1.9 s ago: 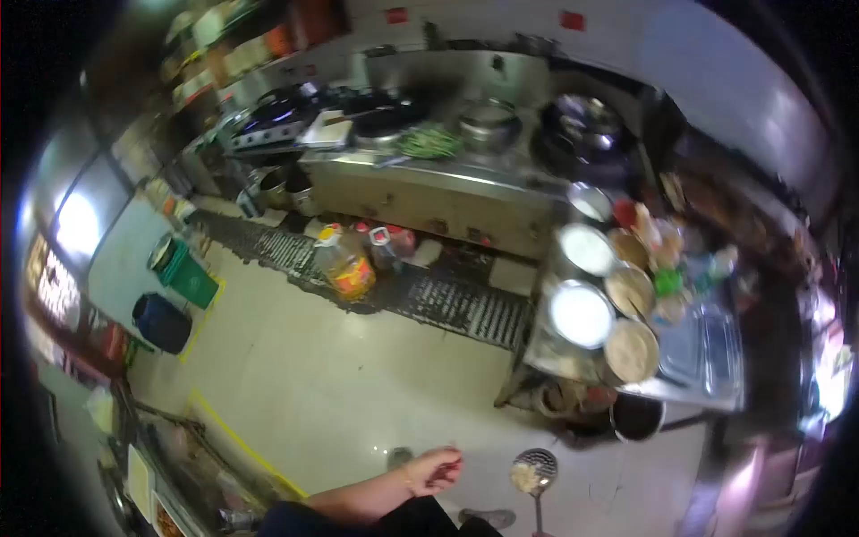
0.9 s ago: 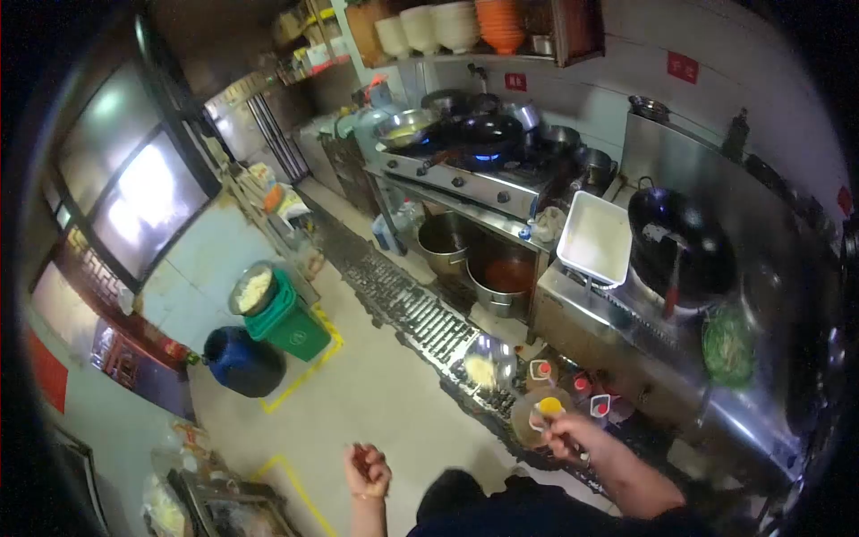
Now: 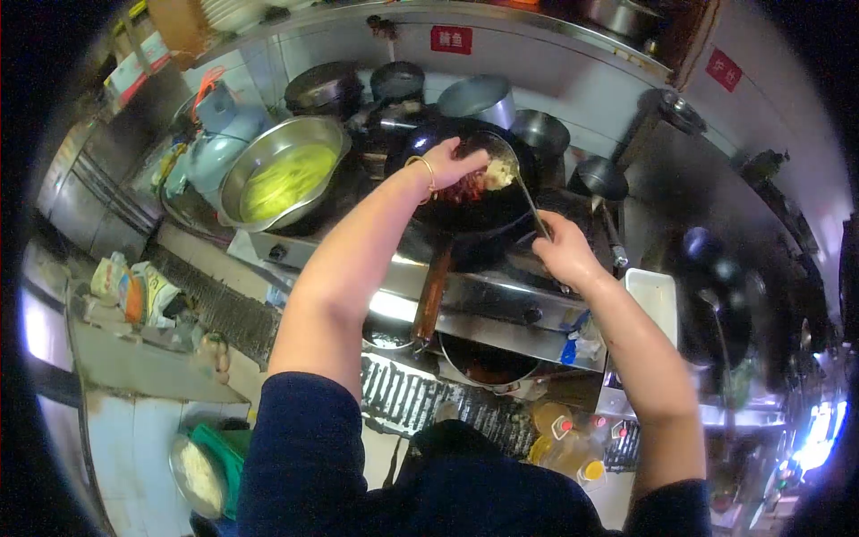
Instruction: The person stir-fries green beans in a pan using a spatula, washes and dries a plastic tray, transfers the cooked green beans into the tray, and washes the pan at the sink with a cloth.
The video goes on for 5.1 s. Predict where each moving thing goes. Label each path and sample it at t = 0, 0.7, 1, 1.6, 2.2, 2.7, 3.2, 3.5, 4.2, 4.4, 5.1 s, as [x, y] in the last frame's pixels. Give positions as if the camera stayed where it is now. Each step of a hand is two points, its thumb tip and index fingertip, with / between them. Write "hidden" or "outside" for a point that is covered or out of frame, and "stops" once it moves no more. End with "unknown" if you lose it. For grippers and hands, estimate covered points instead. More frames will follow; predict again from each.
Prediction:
small perforated skimmer ladle: [510, 175] [476, 204] hidden hidden hidden [541, 231] [475, 193] [476, 169] [424, 189] [461, 170] [425, 171]
large steel strainer: hidden hidden hidden [731, 377] [738, 387] [780, 458] [712, 309] [677, 284] [685, 300] [677, 305] [651, 282]
pile of green beans: [738, 378] [738, 378] [738, 378] [736, 379] [742, 387] [781, 458] [713, 308] [676, 280] [684, 295] [676, 300] [648, 273]
portion of minced garlic: [498, 173] [476, 202] [476, 202] [476, 202] [476, 202] [476, 202] [476, 202] [476, 202] [469, 197] [471, 199] [467, 187]
handful of dried red chilies: [463, 188] [438, 184] [438, 184] [438, 184] [438, 184] [438, 184] [438, 184] [438, 184] [446, 173] [433, 176] [427, 200]
left hand: [481, 152]/[464, 151] [462, 104]/[462, 98] [498, 97]/[483, 91] [627, 377]/[627, 352] [544, 485]/[540, 479] [544, 302]/[543, 298] [437, 228]/[438, 233] [432, 195]/[434, 200] [348, 203]/[349, 215] [394, 186]/[396, 198] [356, 189]/[359, 201]
right hand: [540, 242]/[534, 218] [536, 254]/[528, 237] [530, 246]/[528, 241] [746, 437]/[752, 439] [739, 435]/[737, 443] [752, 517]/[749, 513] [696, 451]/[686, 432] [663, 431]/[656, 408] [663, 448]/[658, 423] [655, 450]/[650, 421] [639, 428]/[634, 409]

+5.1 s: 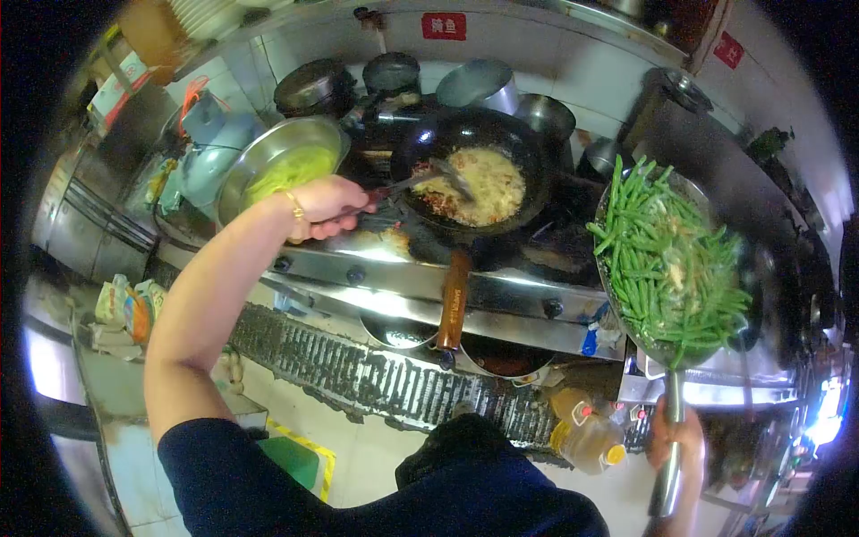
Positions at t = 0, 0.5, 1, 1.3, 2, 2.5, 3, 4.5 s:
small perforated skimmer ladle: [438, 172] [402, 156] [395, 134] [395, 118] [431, 134] [482, 126] [635, 167] hidden
large steel strainer: [668, 268] [566, 152] [488, 88] [485, 70] [698, 186] [797, 393] hidden hidden
pile of green beans: [668, 263] [584, 147] [479, 176] stops
metal spatula with red-brown handle: [740, 343] [740, 343] [740, 343] [740, 343] [740, 343] [740, 343] [733, 327] [539, 210]
portion of minced garlic: [483, 185] [459, 197] hidden hidden hidden hidden hidden hidden
left hand: [363, 196]/[367, 209] [360, 207]/[364, 214] [369, 193]/[375, 196] [356, 189]/[364, 184] [379, 182]/[385, 183] [426, 183]/[434, 179] [595, 240]/[607, 243] [452, 281]/[457, 281]
right hand: [669, 428]/[664, 407] [605, 290]/[605, 271] [566, 213]/[574, 196] [583, 223]/[592, 197] [706, 318]/[722, 296] [761, 425]/[761, 427] [756, 389]/[757, 385] [595, 251]/[572, 222]

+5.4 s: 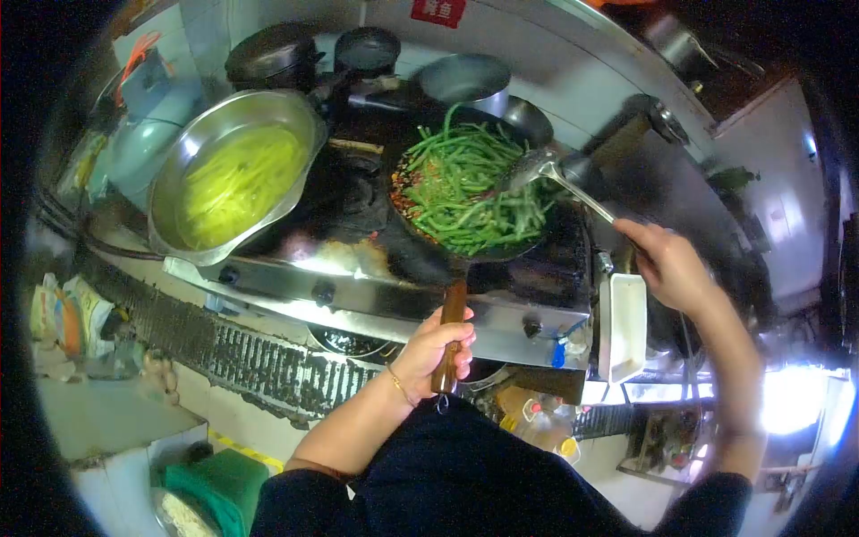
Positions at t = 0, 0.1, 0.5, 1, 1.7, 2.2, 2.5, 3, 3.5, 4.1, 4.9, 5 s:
pile of green beans: [472, 185] [471, 186] [463, 170] [456, 177] [469, 195] [454, 174] [460, 174] [468, 185] [456, 174] [461, 182] [472, 190] [472, 189]
metal spatula with red-brown handle: [577, 192] [596, 195] [530, 227] [531, 166] [608, 223] [569, 216] [442, 191] [570, 192] [539, 233] [472, 171] [608, 226] [582, 242]
right hand: [648, 260]/[625, 226] [673, 263]/[650, 228] [583, 287]/[567, 254] [550, 213]/[546, 189] [689, 298]/[669, 261] [627, 282]/[611, 247] [526, 241]/[501, 213] [638, 266]/[619, 231] [596, 290]/[579, 260] [533, 213]/[517, 192] [690, 290]/[667, 258] [654, 293]/[631, 264]

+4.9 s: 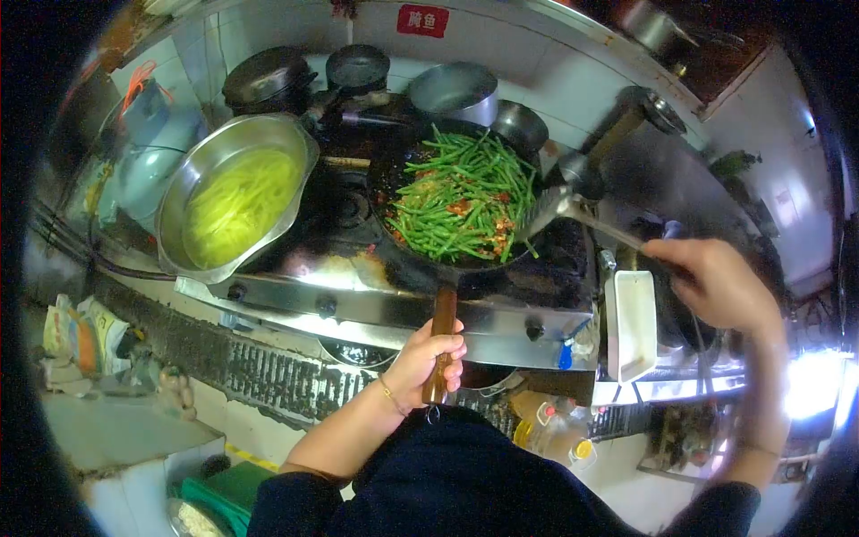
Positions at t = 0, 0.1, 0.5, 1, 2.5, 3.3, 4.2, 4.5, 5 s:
pile of green beans: [460, 197] [463, 196] [446, 179] [458, 195] [447, 196] [458, 224] [449, 196] [437, 197] [444, 214]
metal spatula with red-brown handle: [593, 223] [569, 240] [528, 228] [471, 178] [501, 181] [507, 203] [536, 230] [549, 194] [456, 181]
right hand: [682, 282]/[654, 250] [646, 287]/[620, 259] [611, 284]/[584, 250] [555, 212]/[519, 189] [523, 237]/[517, 209] [587, 261]/[557, 226] [600, 287]/[581, 258] [623, 262]/[600, 225] [515, 216]/[509, 203]

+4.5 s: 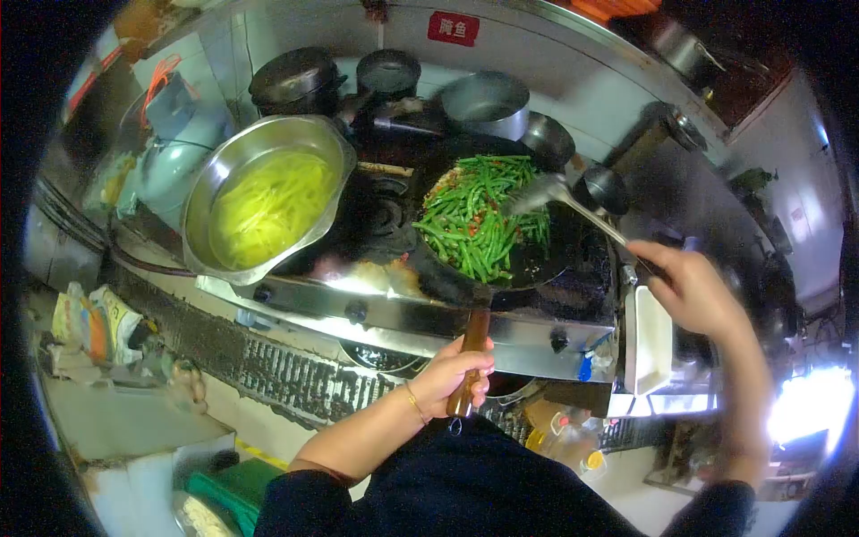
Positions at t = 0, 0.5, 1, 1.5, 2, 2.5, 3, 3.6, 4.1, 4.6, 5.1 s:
pile of green beans: [481, 212] [492, 219] [494, 226] [494, 220] [479, 197] [490, 202] [496, 214] [488, 232] [480, 225] [486, 237] [484, 229]
metal spatula with red-brown handle: [588, 215] [498, 197] [592, 224] [622, 269] [565, 252] [498, 250] [575, 188] [517, 219] [527, 195] [552, 242] [601, 263]
left hand: [491, 357]/[489, 346] [497, 356]/[491, 346] [500, 358]/[494, 346] [500, 358]/[496, 346] [497, 362]/[494, 350] [494, 366]/[491, 352] [500, 363]/[497, 351] [505, 367]/[498, 353] [506, 367]/[502, 352] stops
right hand: [653, 283]/[633, 246] [553, 234]/[547, 221] [647, 292]/[630, 256] [698, 321]/[675, 292] [617, 326]/[602, 291] [586, 283]/[548, 263] [625, 257]/[611, 218] [572, 276]/[552, 239] [551, 238]/[540, 213] [624, 317]/[598, 277] [662, 305]/[641, 283]

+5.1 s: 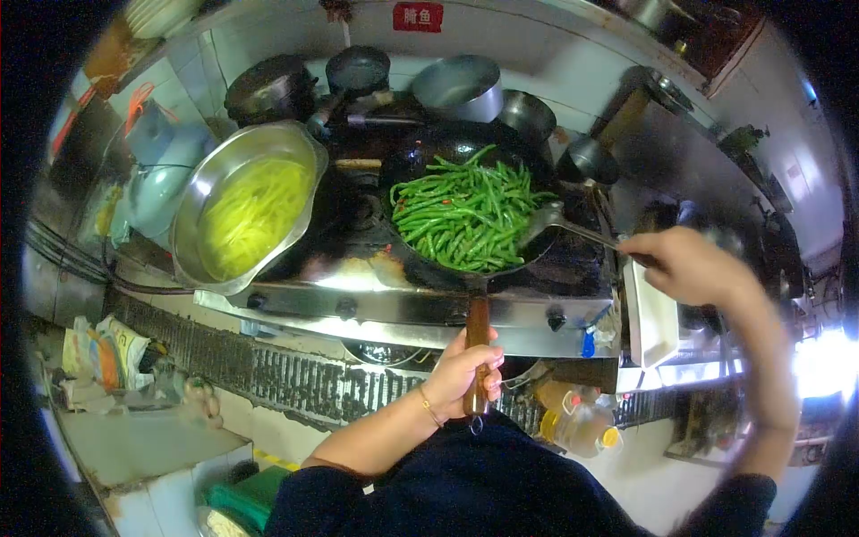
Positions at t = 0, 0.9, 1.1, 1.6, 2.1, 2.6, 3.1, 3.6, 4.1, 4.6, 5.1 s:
pile of green beans: [467, 212] [458, 201] [457, 199] [457, 199] [457, 199] [451, 211] [456, 194] [478, 210] [480, 207] [472, 199] [452, 187]
metal spatula with red-brown handle: [582, 232] [433, 162] [513, 148] [607, 206] [604, 211] [504, 169] [436, 185] [549, 184] [590, 204] [563, 233] [577, 204]
left hand: [500, 351]/[494, 335] [482, 337]/[473, 314] [416, 239]/[414, 223] [445, 164]/[442, 162] [439, 162]/[433, 159] [315, 385]/[304, 363] [494, 326]/[493, 325] [489, 331]/[489, 329] stops
right hand: [654, 272]/[629, 249] [514, 203]/[485, 176] [568, 209]/[550, 172] [619, 286]/[619, 250] [616, 285]/[616, 250] [562, 234]/[545, 199] [491, 219]/[493, 213] [620, 238]/[592, 207] [673, 269]/[645, 235] [627, 277]/[604, 251] [636, 274]/[616, 237]

